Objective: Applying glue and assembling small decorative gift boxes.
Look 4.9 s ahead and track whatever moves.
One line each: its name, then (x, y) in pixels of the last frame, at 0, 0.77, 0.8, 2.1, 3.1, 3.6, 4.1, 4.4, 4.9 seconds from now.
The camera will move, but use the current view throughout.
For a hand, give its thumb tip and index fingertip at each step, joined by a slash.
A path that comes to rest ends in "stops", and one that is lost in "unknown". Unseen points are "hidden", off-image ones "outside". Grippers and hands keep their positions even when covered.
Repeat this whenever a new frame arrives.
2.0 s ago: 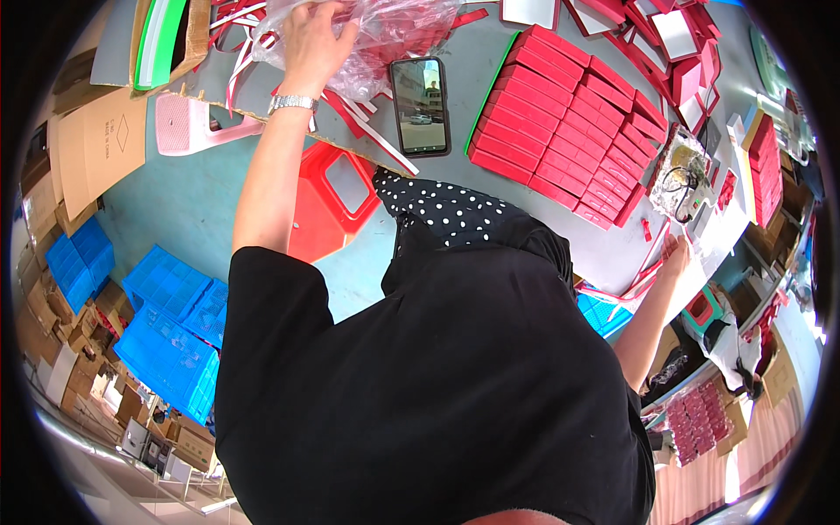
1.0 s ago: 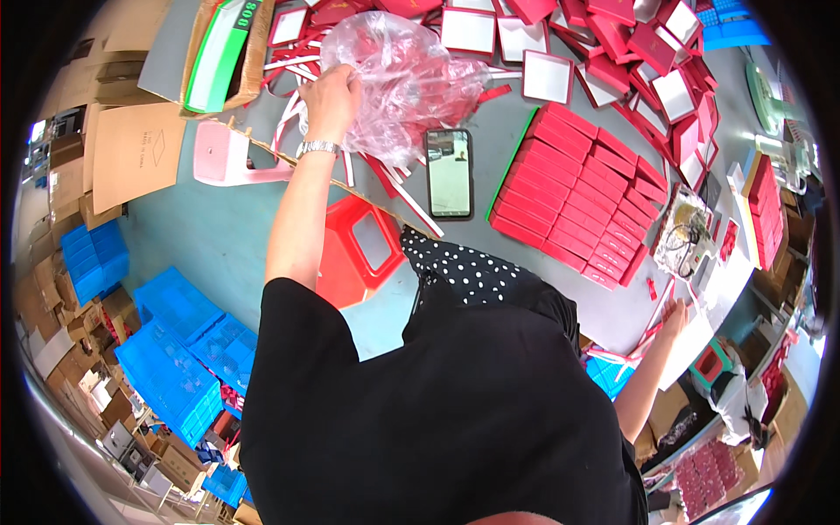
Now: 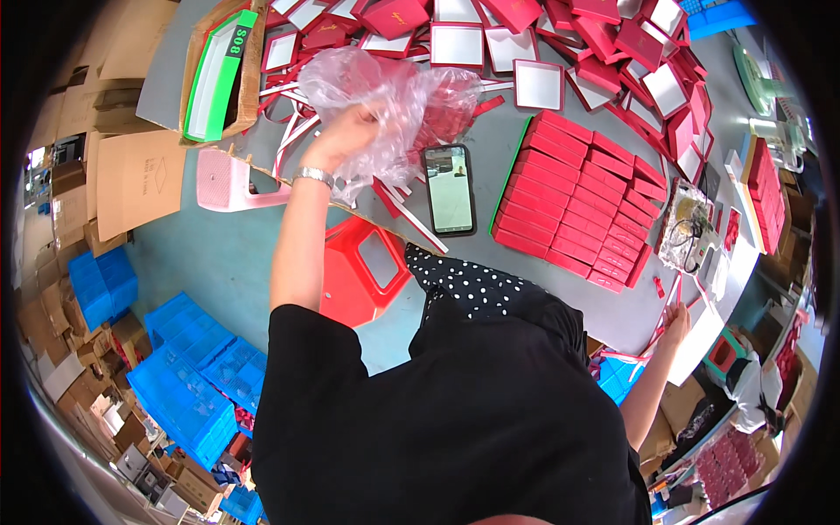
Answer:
clear plastic bag of red ribbons: (388, 112) (397, 102) (397, 102) (378, 98) (371, 92) stops
bunch of short red ribbons: hidden hidden hidden hidden (283, 36) (265, 40) (263, 51) (251, 48) (244, 37)
left hand: (392, 126)/(402, 113) (420, 98)/(409, 61) (421, 98)/(411, 61) (341, 53)/(334, 50) (292, 36)/(282, 32) (267, 25)/(261, 31) (246, 27)/(248, 25) (233, 26)/(236, 27) (224, 13)/(223, 20)
right hand: (683, 302)/(679, 301) (676, 309)/(672, 307) (675, 310)/(671, 308) (663, 298)/(660, 298) (659, 297)/(656, 295) (658, 296)/(655, 294) (654, 296)/(651, 293) (651, 296)/(648, 293) (647, 299)/(644, 297)

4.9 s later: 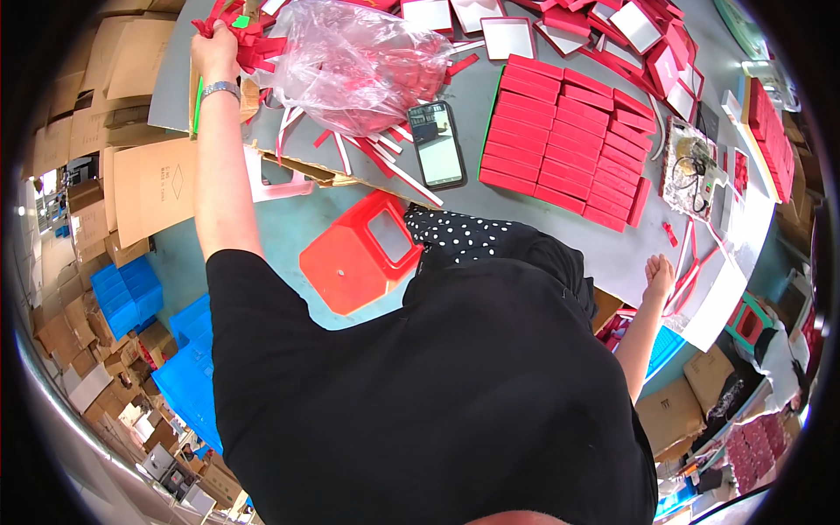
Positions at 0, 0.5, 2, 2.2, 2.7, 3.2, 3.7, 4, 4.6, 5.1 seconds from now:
bunch of short red ribbons: (240, 37) (235, 41) (213, 97) (210, 113) (237, 130) (283, 164) (317, 164) (331, 172) (417, 218) (534, 263)
single short red ribbon: hidden hidden (342, 162) (337, 162) (344, 157) (386, 171) (392, 173) (399, 180) (455, 211) (561, 248)
left hand: (220, 19)/(220, 25) (213, 25)/(219, 26) (212, 71)/(218, 75) (207, 86)/(214, 91) (236, 102)/(242, 106) (286, 135)/(292, 144) (320, 134)/(329, 143) (336, 139)/(344, 149) (431, 186)/(437, 197) (548, 236)/(548, 240)
right hand: (663, 255)/(660, 254) (659, 260)/(656, 259) (364, 171)/(364, 161) (348, 166)/(348, 158) (353, 165)/(360, 162) (392, 183)/(393, 176) (400, 185)/(403, 178) (405, 192)/(409, 184) (459, 221)/(459, 214) (557, 254)/(561, 245)

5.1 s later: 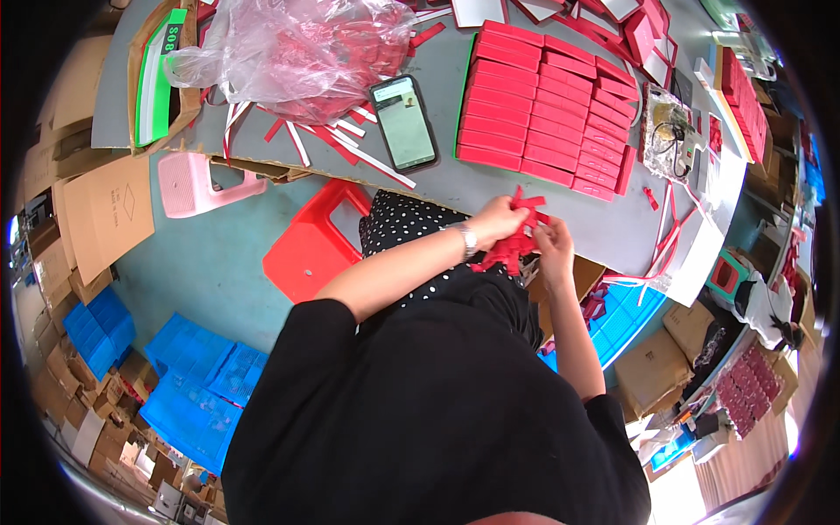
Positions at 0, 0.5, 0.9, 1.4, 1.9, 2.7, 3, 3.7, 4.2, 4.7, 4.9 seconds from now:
bunch of short red ribbons: (514, 239) (626, 209) (635, 197) (604, 217) stops
single short red ribbon: (541, 220) (646, 247) (643, 234) hidden hidden hidden hidden hidden hidden hidden hidden
left hand: (527, 209)/(527, 213) (634, 208)/(611, 191) (632, 212)/(616, 187) (523, 223)/(521, 226) (458, 177)/(454, 174) (472, 167)/(461, 159) stops
right hand: (537, 226)/(540, 217) (642, 249)/(646, 248) (640, 235)/(645, 233) (632, 201)/(638, 198) stops

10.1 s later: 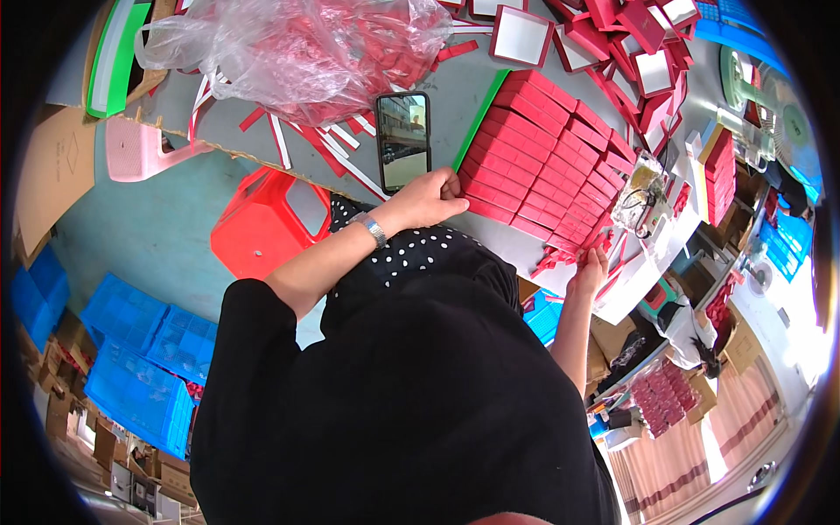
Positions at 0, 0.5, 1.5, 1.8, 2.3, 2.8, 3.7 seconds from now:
green tray of stacked red boxes: (545, 159) (545, 159) (545, 159) (545, 159) (545, 159) (545, 158) (533, 143)
left hand: (465, 206)/(454, 195) (465, 205)/(454, 194) (465, 206)/(455, 194) (465, 206)/(453, 194) (465, 205)/(455, 194) (464, 197)/(452, 170) (454, 178)/(446, 158)
right hand: (592, 249)/(597, 245) (592, 249)/(597, 244) (594, 249)/(596, 245) (593, 249)/(596, 245) (592, 247)/(596, 243) (591, 242)/(594, 236) (572, 223)/(573, 216)

